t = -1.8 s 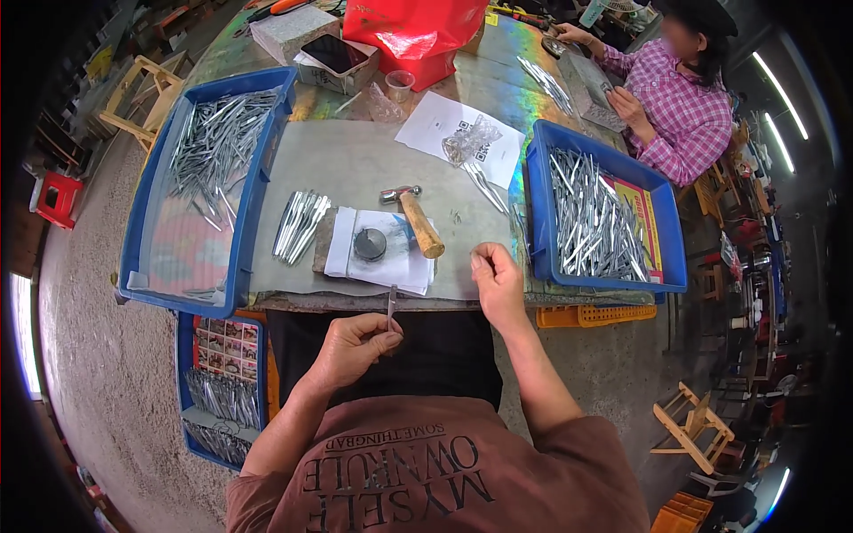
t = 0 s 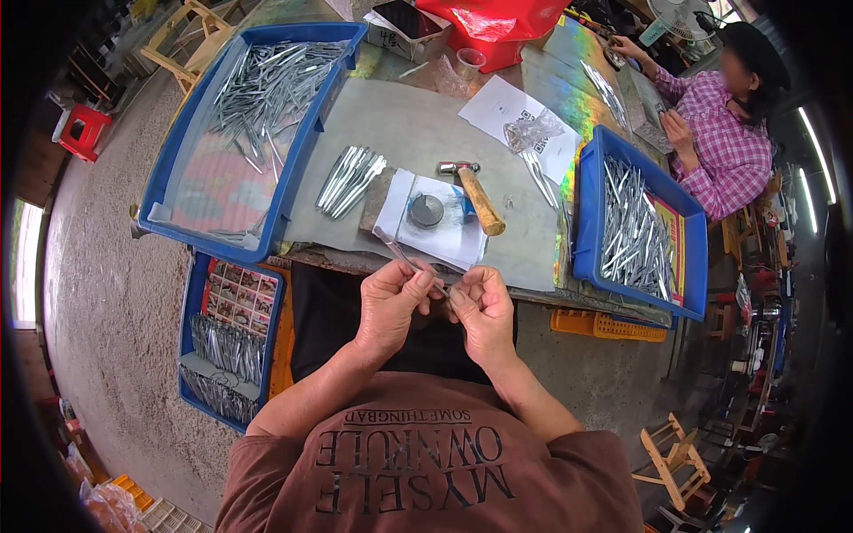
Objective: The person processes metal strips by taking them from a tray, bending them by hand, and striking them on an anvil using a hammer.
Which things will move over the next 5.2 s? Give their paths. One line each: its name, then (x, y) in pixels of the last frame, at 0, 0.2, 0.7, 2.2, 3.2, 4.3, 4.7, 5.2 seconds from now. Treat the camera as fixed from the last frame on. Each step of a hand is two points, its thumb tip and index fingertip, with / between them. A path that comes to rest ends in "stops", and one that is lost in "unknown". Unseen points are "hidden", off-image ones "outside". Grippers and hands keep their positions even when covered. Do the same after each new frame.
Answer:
ball-peen hammer with wooden handle: (476, 195) (476, 195) (476, 195) (476, 195) (526, 176) (531, 200) (525, 181) (523, 192)
thin silver metal strip: (411, 264) (411, 265) (397, 249) (419, 184) (441, 200) stops
left hand: (427, 273)/(431, 270) (425, 269)/(428, 265) (411, 254)/(416, 255) (431, 193)/(432, 192) (444, 206)/(442, 202) stops
right hand: (453, 290)/(464, 278) (452, 282)/(465, 270) (448, 274)/(455, 265) (503, 272)/(500, 266) (546, 241)/(538, 199) (576, 256)/(573, 198) (608, 261)/(620, 198) (577, 257)/(580, 198)

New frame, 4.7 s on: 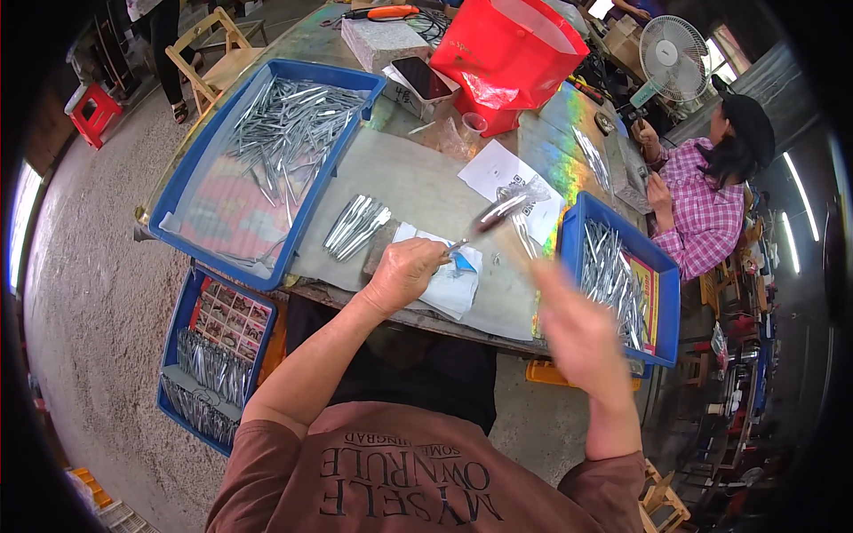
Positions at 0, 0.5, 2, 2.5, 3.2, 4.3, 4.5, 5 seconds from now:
ball-peen hammer with wooden handle: (516, 245) (513, 253) (470, 249) stops
thin silver metal strip: (444, 253) (444, 254) (354, 229) (355, 222) hidden hidden hidden hidden
thin silver metal strip: hidden hidden hidden hidden hidden (398, 304) (410, 309) (421, 334)
left hand: (447, 258)/(443, 255) (445, 259)/(442, 255) (353, 236)/(348, 233) (352, 243)/(352, 240) (276, 237)/(269, 233) (408, 311)/(408, 308) (418, 319)/(417, 310) (409, 339)/(427, 326)
right hand: (579, 310)/(591, 260) (554, 308)/(559, 259) (523, 281)/(506, 270) (518, 293)/(500, 283) (513, 298)/(494, 291) (425, 334)/(416, 338) (428, 334)/(421, 348) (448, 346)/(445, 367)

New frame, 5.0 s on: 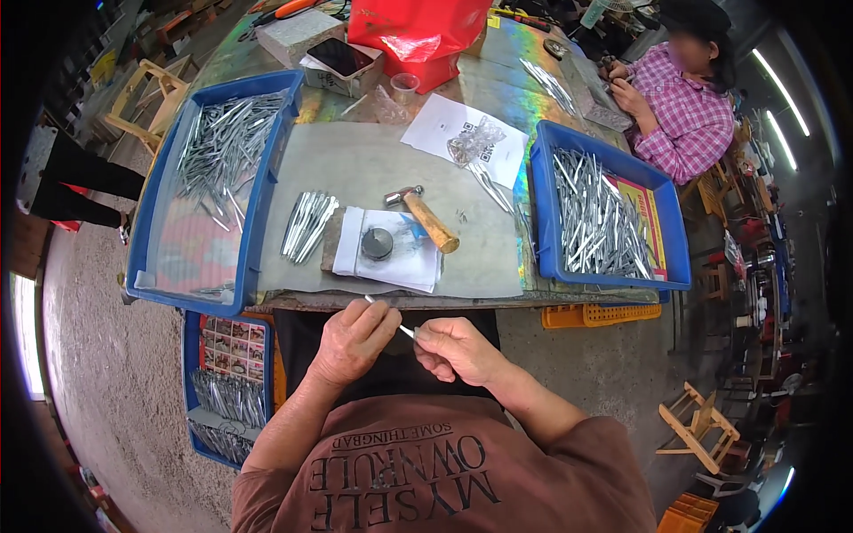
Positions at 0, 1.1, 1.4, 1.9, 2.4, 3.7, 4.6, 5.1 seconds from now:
thin silver metal strip: (393, 320) (369, 316) (369, 315) (369, 313) (368, 312) (373, 297) stops
left hand: (385, 327)/(397, 311) (371, 317)/(370, 311) (372, 320)/(369, 313) (374, 320)/(369, 314) (377, 322)/(373, 316) (377, 293)/(382, 292) (384, 300)/(390, 296) (383, 297)/(388, 292)
right hand: (424, 326)/(428, 349) (493, 238)/(488, 229) (487, 232)/(481, 225) (494, 239)/(494, 236) (490, 248)/(490, 244) (414, 320)/(419, 308) (418, 312)/(426, 298) (414, 304)/(422, 290)

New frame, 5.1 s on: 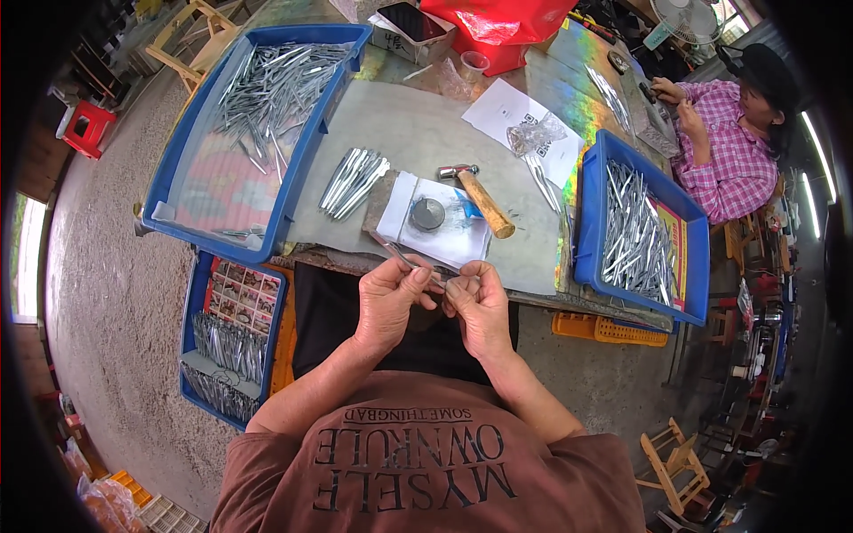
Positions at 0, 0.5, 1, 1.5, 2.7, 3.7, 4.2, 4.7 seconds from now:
ball-peen hammer with wooden handle: (481, 197) (481, 197) (481, 197) (481, 197) (537, 210) (528, 205) (536, 197) (543, 201)
thin silver metal strip: (412, 265) (390, 216) (413, 188) (419, 193) (449, 203) stops
left hand: (425, 269)/(430, 265) (409, 223)/(413, 225) (427, 196)/(431, 197) (432, 199)/(433, 199) (448, 211)/(445, 208) (449, 209)/(446, 207) (450, 210)/(443, 209) (452, 211)/(450, 206)
right hand: (453, 283)/(463, 270) (460, 286)/(458, 281) (471, 295)/(466, 291) (500, 284)/(494, 280) (556, 272)/(559, 221) (577, 270)/(575, 210) (575, 263)/(573, 202) (568, 262)/(572, 205)

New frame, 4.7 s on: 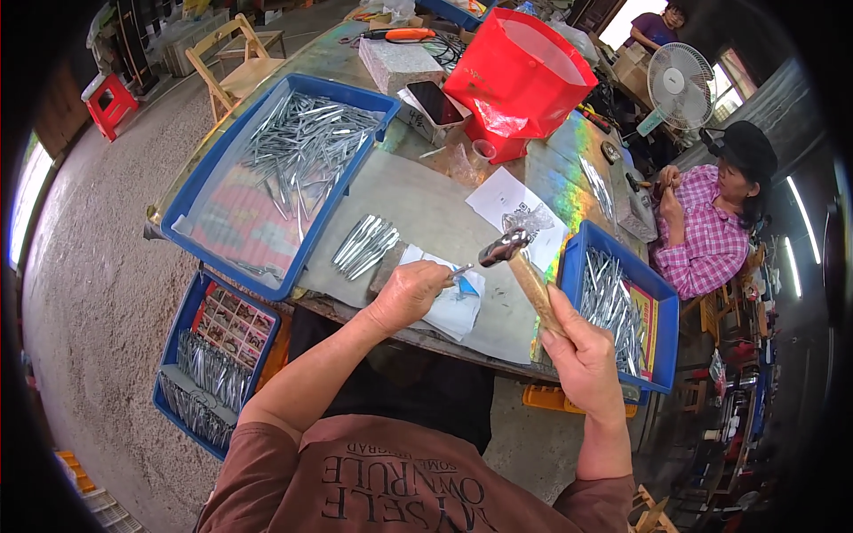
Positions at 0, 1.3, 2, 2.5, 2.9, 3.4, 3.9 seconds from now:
ball-peen hammer with wooden handle: (529, 282) (474, 274) stops
thin silver metal strip: (450, 276) (363, 248) hidden hidden hidden hidden hidden
left hand: (450, 283)/(449, 279) (366, 259)/(358, 257) (294, 230)/(291, 227) (266, 270)/(268, 261) (260, 267)/(262, 256) (263, 261)/(264, 251) (262, 269)/(269, 266)
right hand: (545, 332)/(552, 287) (520, 290)/(504, 281) (524, 312)/(507, 303) (517, 316)/(500, 309) (516, 318)/(499, 313) stops

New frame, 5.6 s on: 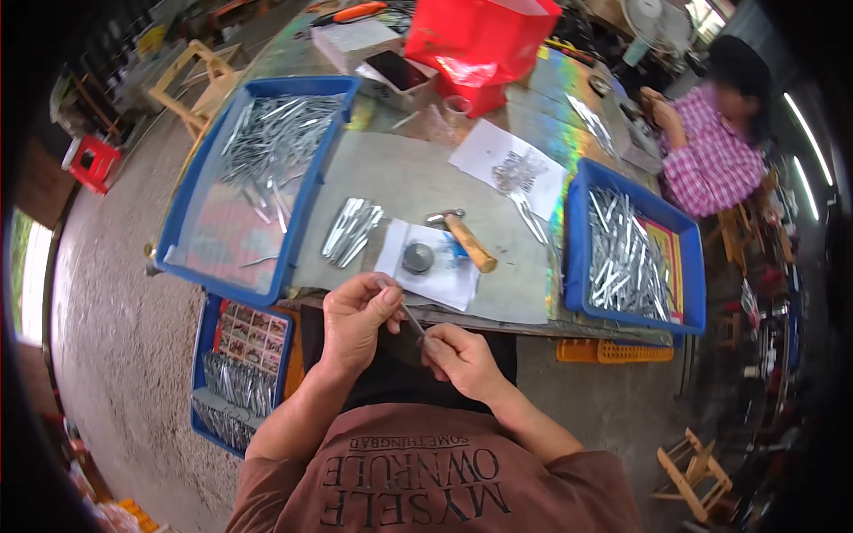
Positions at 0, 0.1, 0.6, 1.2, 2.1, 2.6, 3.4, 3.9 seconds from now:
thin silver metal strip: (404, 310) (423, 316) (414, 316) (416, 308) (426, 293) (425, 299) (414, 299) (402, 235)
left hand: (396, 287)/(399, 285) (416, 306)/(421, 296) (425, 323)/(428, 325) (430, 324)/(433, 321) (439, 301)/(444, 305) (435, 306)/(441, 310) (423, 298)/(428, 297) (419, 244)/(422, 248)
right hand: (434, 340)/(426, 341) (443, 344)/(436, 351) (530, 272)/(528, 267) (520, 267)/(523, 264) (472, 329)/(480, 319) (459, 334)/(469, 322) (461, 317)/(466, 309) unknown

